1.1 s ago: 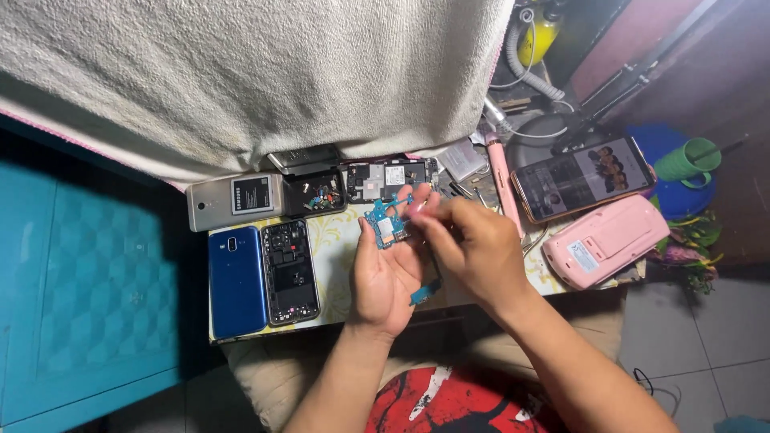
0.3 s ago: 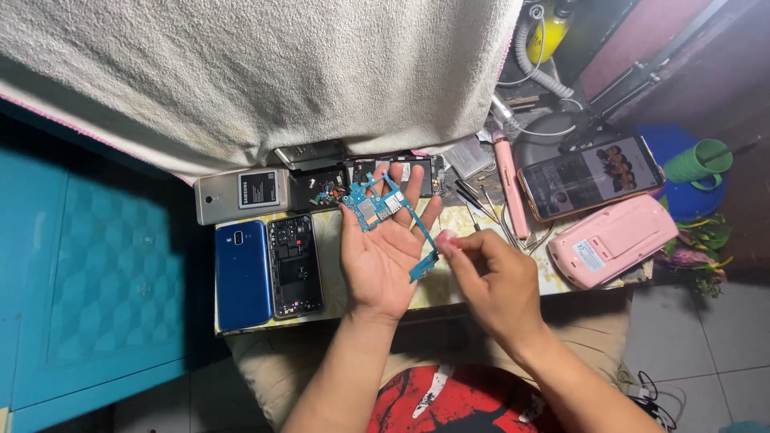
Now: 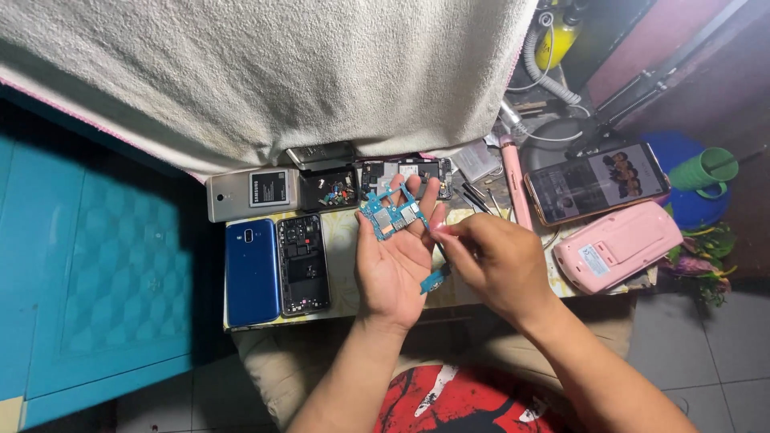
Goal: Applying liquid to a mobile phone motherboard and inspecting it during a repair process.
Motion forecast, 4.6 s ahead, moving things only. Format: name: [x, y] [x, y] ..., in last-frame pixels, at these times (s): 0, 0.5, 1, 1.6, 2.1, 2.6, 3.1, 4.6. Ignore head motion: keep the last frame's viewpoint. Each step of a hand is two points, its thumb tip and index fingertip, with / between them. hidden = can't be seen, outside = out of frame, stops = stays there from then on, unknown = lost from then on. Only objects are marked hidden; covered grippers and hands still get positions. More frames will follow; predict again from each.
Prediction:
blue phone motherboard: [392, 215] [402, 199] [401, 195] [395, 221] [372, 218] [375, 225] [410, 266] [364, 276]
small pink applicator: [437, 230] [399, 217] [390, 215] [405, 203] [471, 252] [480, 305] [502, 289] [453, 159]
left hand: [356, 213]/[398, 177] [371, 201]/[425, 180] [384, 206]/[439, 193] [384, 209]/[438, 201] [340, 217]/[366, 185] [339, 226]/[356, 186] [397, 298]/[386, 229] outside/[444, 419]
right hand: [441, 235]/[448, 231] [408, 229]/[418, 225] [399, 227]/[406, 224] [418, 209]/[424, 199] [468, 263]/[482, 252] [446, 290]/[448, 269] [499, 261]/[490, 259] [461, 162]/[480, 161]

